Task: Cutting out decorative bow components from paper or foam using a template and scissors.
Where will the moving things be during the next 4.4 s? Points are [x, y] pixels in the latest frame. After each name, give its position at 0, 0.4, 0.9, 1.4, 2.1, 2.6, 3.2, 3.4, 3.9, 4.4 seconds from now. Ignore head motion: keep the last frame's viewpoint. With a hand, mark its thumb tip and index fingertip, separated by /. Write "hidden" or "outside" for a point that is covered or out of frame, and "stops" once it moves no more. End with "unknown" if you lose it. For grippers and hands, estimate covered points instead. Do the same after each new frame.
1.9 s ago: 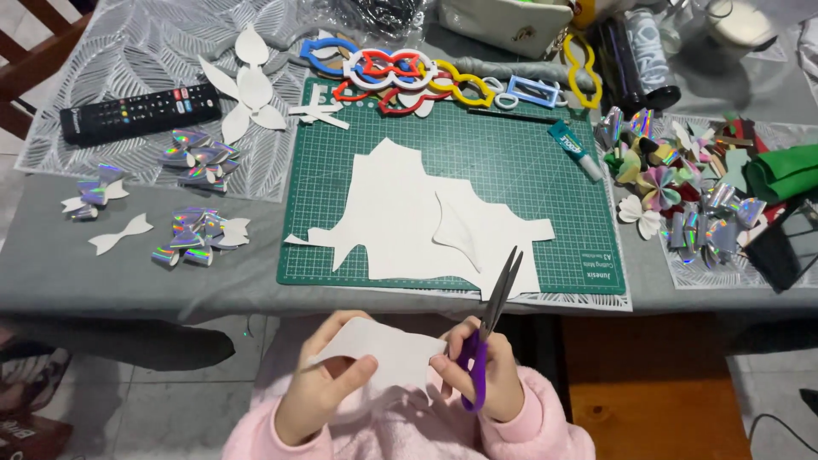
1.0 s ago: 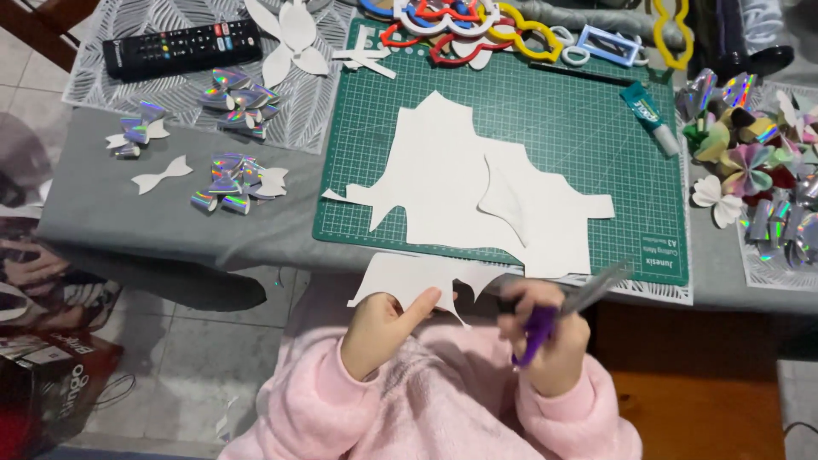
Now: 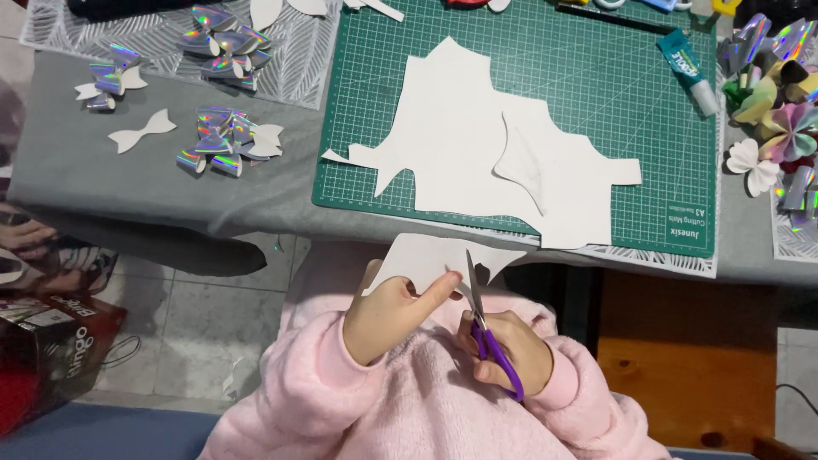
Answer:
purple-handled scissors: [482, 325] [480, 319] [477, 317] [481, 319] [481, 321] [483, 321] [481, 312] [474, 309] [469, 312] [467, 312]
small white sheet piece: [435, 259] [438, 269] [436, 271] [436, 274] [435, 277] [435, 276] [434, 282] [434, 286] stops
left hand: [452, 280]/[442, 287] [464, 283]/[465, 277] [461, 283]/[462, 272] [461, 287]/[462, 282] [460, 292]/[459, 289] [458, 292]/[459, 284] [452, 272]/[455, 270] [449, 274]/[454, 272] [451, 276]/[455, 282] [450, 279]/[456, 287]
right hand: [477, 375]/[483, 356] [470, 373]/[467, 350] [466, 372]/[460, 345] [463, 369]/[473, 351] [467, 368]/[475, 347] [465, 367]/[480, 349] [468, 362]/[472, 345] [456, 363]/[455, 344] [439, 377]/[440, 361] [440, 395]/[444, 380]

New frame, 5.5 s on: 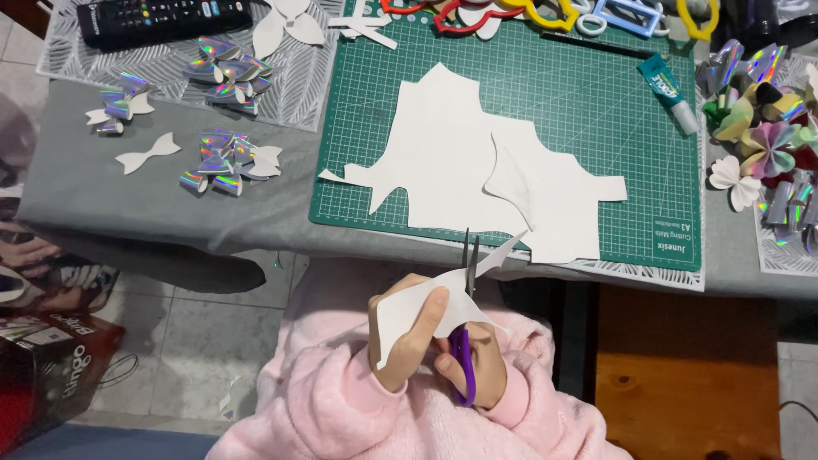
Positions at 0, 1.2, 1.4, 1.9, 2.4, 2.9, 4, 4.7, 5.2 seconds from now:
purple-handled scissors: [464, 323] [515, 280] [503, 281] [480, 316] [452, 324] [453, 324] [460, 330] [459, 326] [463, 333]
small white sheet piece: [426, 304] [423, 289] [431, 267] [422, 246] [423, 248] [424, 249] [426, 258] stops
left hand: [440, 292]/[448, 298] [432, 307]/[423, 307] [428, 290]/[422, 294] [433, 284]/[436, 280] [434, 286]/[438, 285] [437, 291]/[441, 290] [437, 298]/[441, 283] [435, 293]/[435, 305] [434, 294]/[424, 328]
right hand: [433, 358]/[441, 348] [471, 301]/[472, 291] [460, 302]/[461, 299] [459, 345]/[460, 337] [426, 371]/[429, 347] [428, 369]/[431, 347] [446, 381]/[456, 364] [446, 383]/[442, 353] [452, 382]/[466, 367]

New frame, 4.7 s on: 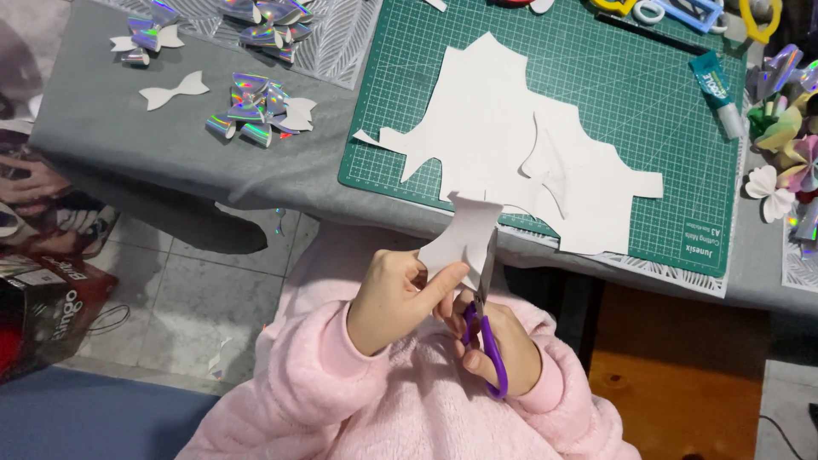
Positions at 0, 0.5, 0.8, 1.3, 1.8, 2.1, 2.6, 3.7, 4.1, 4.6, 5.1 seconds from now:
purple-handled scissors: [482, 307] [483, 314] [485, 312] [488, 314] [489, 311] [491, 312] [488, 312] [483, 315] [482, 315] [478, 321] [478, 324]
small white sheet piece: [463, 240] [459, 239] [463, 242] [466, 251] [471, 254] [470, 252] [466, 260] [465, 270] [464, 271] [466, 279] [467, 283]
left hand: [463, 271]/[460, 283] [462, 271]/[446, 305] [465, 279]/[444, 313] [462, 282]/[441, 318] [466, 289]/[443, 320] [465, 292]/[448, 318] [460, 272]/[455, 272] [463, 276]/[442, 286] [464, 274]/[439, 287] [463, 267]/[450, 277] [463, 271]/[450, 279]
right hand: [469, 361]/[458, 333] [471, 362]/[480, 348] [480, 368]/[477, 345] [480, 371]/[493, 352] [491, 372]/[499, 347] [487, 374]/[504, 347] [479, 373]/[494, 354] [461, 358]/[456, 330] [459, 358]/[465, 340] [458, 366]/[442, 330] [458, 362]/[446, 311]

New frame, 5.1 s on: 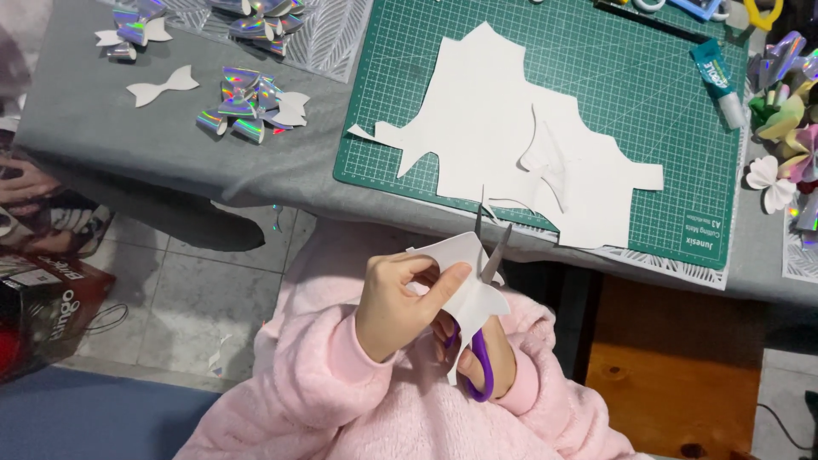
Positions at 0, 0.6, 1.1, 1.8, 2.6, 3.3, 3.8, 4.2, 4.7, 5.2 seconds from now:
purple-handled scissors: [478, 322] [482, 325] [483, 321] [486, 312] [486, 312] [486, 314] [497, 301] [483, 303] [474, 305] [484, 303]
small white sheet piece: [467, 281] [466, 286] [464, 288] [459, 292] [452, 297] [448, 297] [460, 261] [447, 221] [426, 238] [428, 245]
left hand: [463, 269]/[449, 277] [462, 277]/[444, 287] [462, 276]/[446, 286] [460, 276]/[444, 287] [454, 287]/[435, 302] [451, 289]/[428, 302] [459, 292]/[459, 273] [422, 233]/[411, 199] [453, 254]/[452, 252] [458, 265]/[453, 266]
right hand: [458, 361]/[445, 308] [457, 362]/[450, 317] [467, 360]/[453, 315] [472, 357]/[452, 342] [478, 363]/[468, 343] [473, 364]/[463, 338] [469, 345]/[483, 329] [456, 346]/[471, 338] [449, 352]/[468, 339] [480, 361]/[481, 338]

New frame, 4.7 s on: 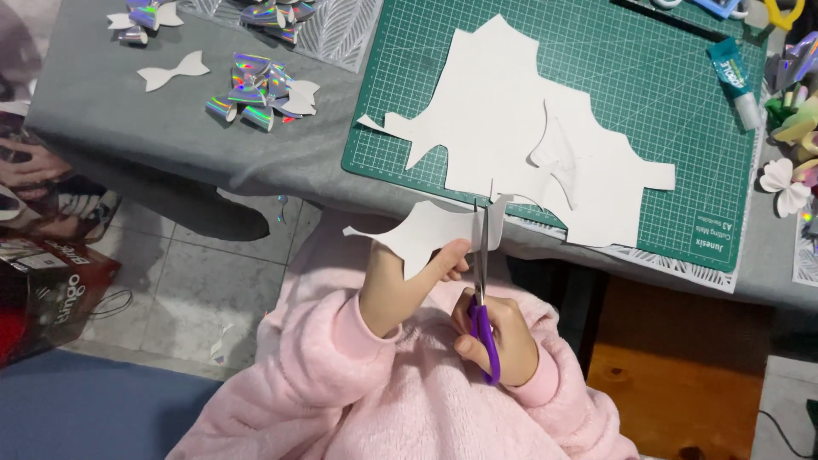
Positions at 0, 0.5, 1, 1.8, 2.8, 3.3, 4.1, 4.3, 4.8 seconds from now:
purple-handled scissors: [479, 299] [490, 298] [496, 303] [498, 307] [484, 290] [487, 292] [481, 285] [469, 271] [499, 268]
small white sheet piece: [433, 230] [435, 237] [437, 240] [442, 251] [446, 259] [447, 259] [434, 242] [421, 231] [410, 235]
left hand: [460, 247]/[458, 245] [465, 257]/[459, 259] [466, 263]/[457, 268] [469, 278]/[463, 285] [475, 264]/[468, 276] [475, 266]/[474, 278] [457, 250]/[457, 259] [446, 238]/[447, 247] [434, 251]/[434, 235]
right hand: [453, 345]/[472, 333] [484, 354]/[486, 332] [489, 361]/[508, 343] [494, 367]/[516, 342] [472, 358]/[453, 324] [471, 338]/[460, 326] [456, 326]/[473, 325] [443, 305]/[458, 308] [462, 309]/[473, 311]

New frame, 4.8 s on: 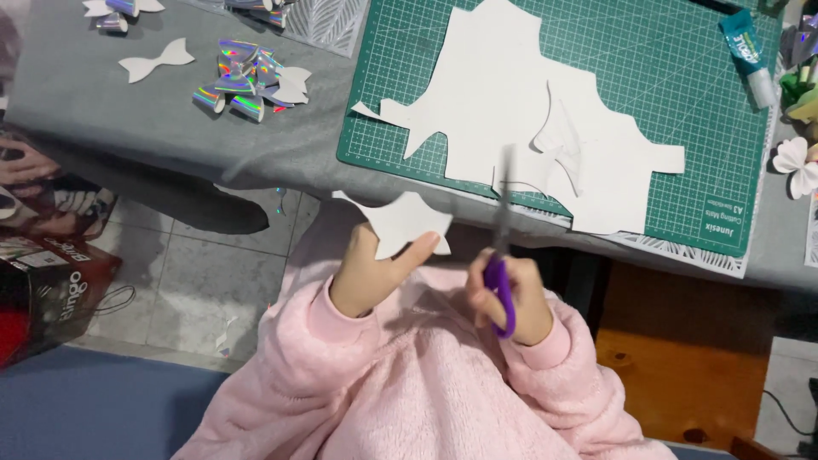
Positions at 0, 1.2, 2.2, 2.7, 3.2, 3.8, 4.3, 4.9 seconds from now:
purple-handled scissors: [498, 256] [465, 281] [469, 280] [467, 278] [474, 282] [477, 281] stops
small white sheet piece: [406, 222] [457, 184] [461, 188] [463, 197] [462, 203] [466, 210] [467, 214] [472, 218]
left hand: [432, 239]/[431, 222] [443, 229]/[444, 223] [449, 235]/[449, 228] [453, 236]/[448, 240] [449, 240]/[448, 239] stops
right hand: [461, 298]/[472, 300] [441, 332]/[444, 300] [446, 325]/[456, 309] [442, 323]/[452, 307] [452, 328]/[466, 311] [465, 335]/[470, 313] [464, 338]/[486, 319] [471, 335]/[481, 311]

